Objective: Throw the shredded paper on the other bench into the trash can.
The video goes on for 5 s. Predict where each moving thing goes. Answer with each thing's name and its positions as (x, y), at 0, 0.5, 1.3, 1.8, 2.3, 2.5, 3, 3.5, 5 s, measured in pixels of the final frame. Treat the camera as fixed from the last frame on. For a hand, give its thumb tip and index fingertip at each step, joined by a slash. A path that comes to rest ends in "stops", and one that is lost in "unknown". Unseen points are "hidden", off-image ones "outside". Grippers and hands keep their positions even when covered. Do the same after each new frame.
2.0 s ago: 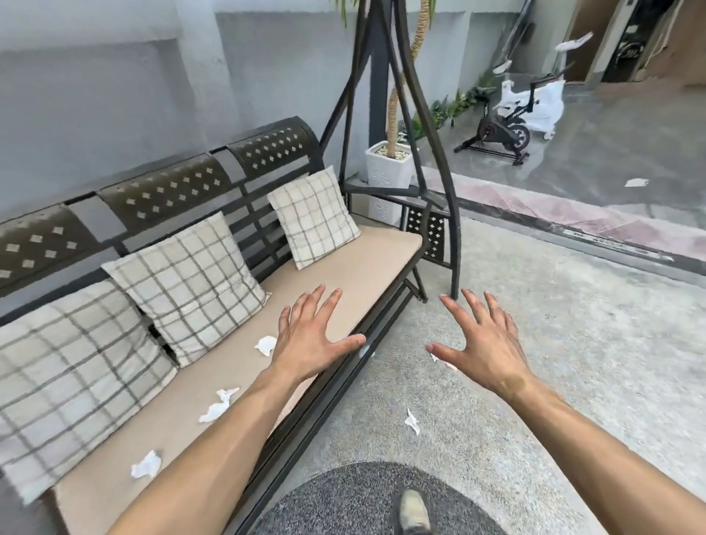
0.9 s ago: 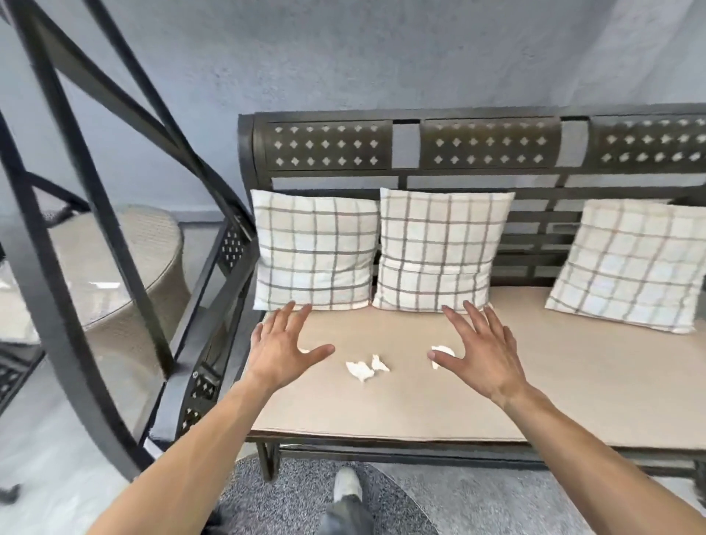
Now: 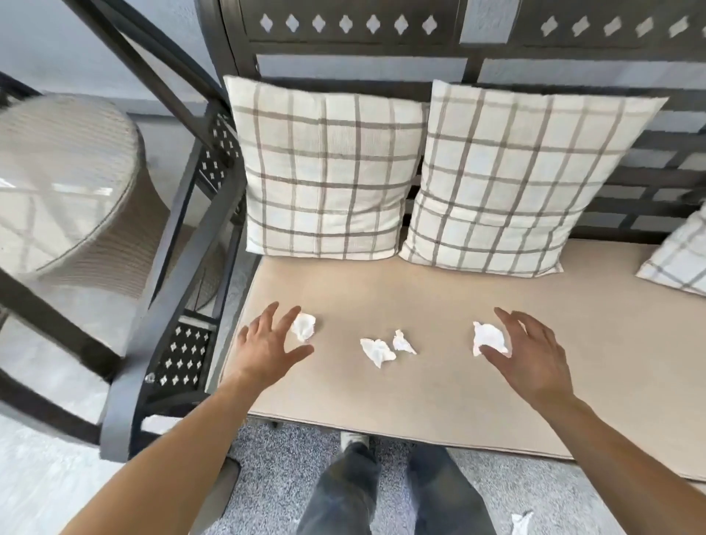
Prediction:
crumpled white paper scrap: (303, 327) (305, 319) (365, 342) (346, 347) hidden hidden hidden hidden hidden
crumpled white paper scrap: (377, 351) (377, 351) (378, 360) (348, 366) (317, 305) (309, 292) (201, 344) outside outside
crumpled white paper scrap: (403, 343) (403, 343) (413, 369) (421, 376) (406, 320) (413, 306) (339, 303) outside outside
crumpled white paper scrap: (489, 338) (477, 339) (401, 347) (416, 356) (402, 292) (411, 278) (333, 275) outside outside
left hand: (311, 345)/(295, 306) (320, 340)/(320, 318) (373, 362)/(380, 351) (346, 367)/(349, 368) (324, 317)/(323, 296) (311, 303)/(312, 286) (201, 365)/(198, 337) outside outside
right hand: (485, 346)/(500, 310) (469, 345)/(473, 327) (409, 354)/(392, 337) (421, 359)/(410, 359) (397, 298)/(392, 293) (400, 284)/(402, 283) (322, 283)/(310, 276) outside outside

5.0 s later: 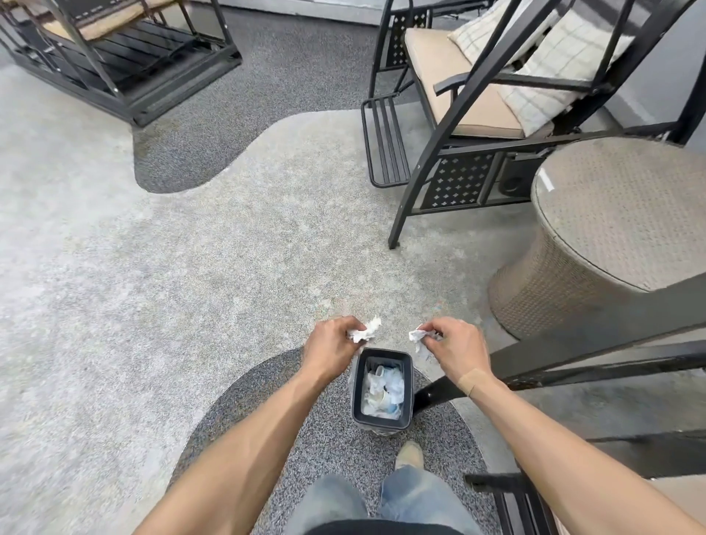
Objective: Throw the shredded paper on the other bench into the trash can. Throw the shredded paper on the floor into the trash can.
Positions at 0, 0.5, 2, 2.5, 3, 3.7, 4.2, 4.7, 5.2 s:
crumpled white paper scrap: (366, 330) (366, 355) hidden hidden hidden hidden hidden hidden hidden
crumpled white paper scrap: (418, 344) (405, 371) hidden hidden hidden hidden hidden hidden hidden
crumpled white paper scrap: (420, 334) (407, 359) hidden hidden hidden hidden hidden hidden hidden
left hand: (363, 341)/(363, 328) (363, 361)/(363, 355) (406, 324)/(399, 295) (474, 306)/(492, 246) outside unknown
right hand: (422, 338)/(419, 332) (407, 360)/(407, 354) (423, 326)/(433, 298) (523, 331)/(567, 286) outside unknown

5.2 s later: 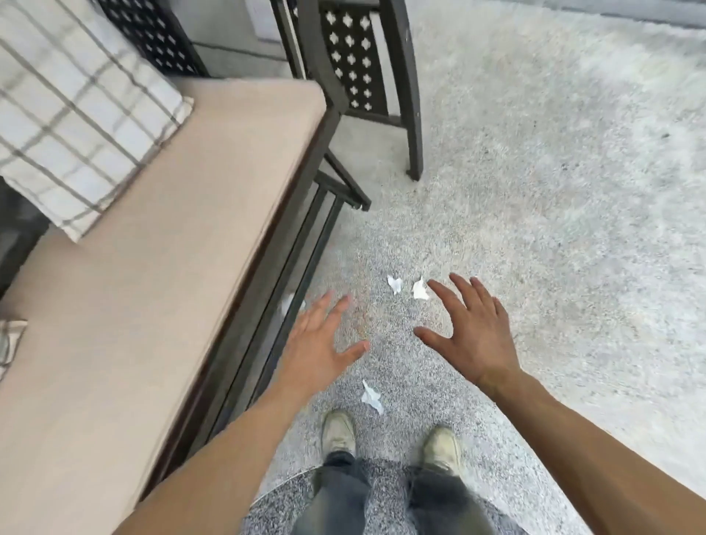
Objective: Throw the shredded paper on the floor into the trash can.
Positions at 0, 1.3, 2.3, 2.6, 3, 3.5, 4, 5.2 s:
crumpled white paper scrap: (395, 283) (397, 287) (325, 304) hidden hidden hidden hidden hidden
rounded white paper scrap: (291, 303) (291, 303) (291, 303) (294, 299) (304, 303) (340, 300) (340, 272) hidden
long white paper scrap: (372, 397) (372, 397) (372, 397) (375, 412) (379, 409) (387, 346) (397, 293) hidden
left hand: (371, 345)/(349, 296) (396, 295)/(400, 275) (322, 305)/(323, 296) (305, 311)/(304, 310) (303, 311)/(305, 306) (343, 306)/(343, 299) (338, 278)/(340, 265) unknown
right hand: (416, 329)/(433, 283) (413, 298)/(418, 281) (373, 391)/(370, 390) (371, 411)/(366, 406) (375, 404)/(371, 404) (385, 334)/(387, 342) (405, 282)/(402, 276) unknown

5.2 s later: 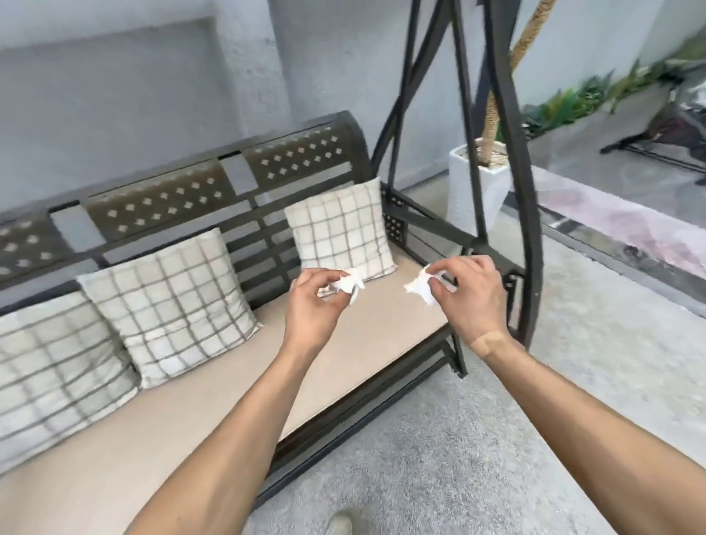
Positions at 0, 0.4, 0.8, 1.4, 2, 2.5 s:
rounded white paper scrap: (350, 283) (162, 355) outside hidden hidden hidden
long white paper scrap: (421, 286) (241, 327) outside hidden hidden hidden
left hand: (347, 290)/(345, 282) (144, 377)/(136, 372) outside unknown
right hand: (425, 280)/(423, 273) (238, 321)/(233, 317) outside unknown

